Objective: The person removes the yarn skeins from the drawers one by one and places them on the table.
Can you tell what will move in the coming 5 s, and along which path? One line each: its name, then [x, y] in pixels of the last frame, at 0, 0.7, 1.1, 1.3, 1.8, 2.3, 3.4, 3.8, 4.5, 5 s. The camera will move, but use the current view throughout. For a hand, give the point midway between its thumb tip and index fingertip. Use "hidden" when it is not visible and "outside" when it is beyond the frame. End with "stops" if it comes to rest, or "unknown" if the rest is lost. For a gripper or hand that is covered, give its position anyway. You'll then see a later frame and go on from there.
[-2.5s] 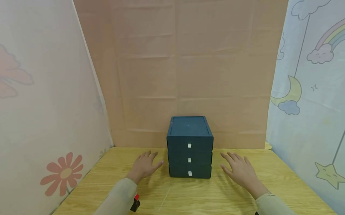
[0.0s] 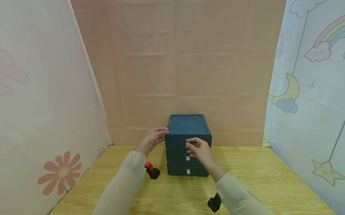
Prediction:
dark blue top drawer with white tab: [188, 142] [188, 141] [188, 142] [188, 143] [188, 145] [189, 150] [190, 158] [191, 161] stops
right hand: [189, 144] [188, 145] [188, 146] [188, 147] [188, 150] [189, 156] [190, 168] [191, 170] [191, 173] [191, 173]

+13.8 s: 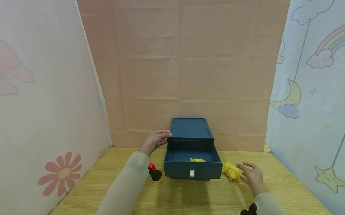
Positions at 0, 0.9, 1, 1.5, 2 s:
right hand: [244, 164] [222, 127] [215, 128] [192, 146] [188, 158]

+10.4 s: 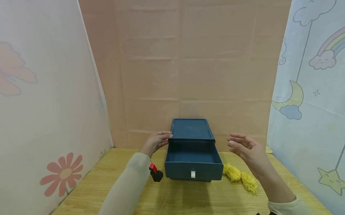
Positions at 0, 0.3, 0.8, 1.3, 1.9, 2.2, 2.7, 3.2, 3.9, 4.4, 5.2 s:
dark blue top drawer with white tab: [194, 166] [194, 166] [194, 166] [193, 166] [193, 160] [192, 154] [191, 148] stops
right hand: [234, 141] [220, 158] [202, 180] [196, 178] [194, 169] [193, 161] [193, 154] [193, 152] [195, 154] [195, 167] [192, 163]

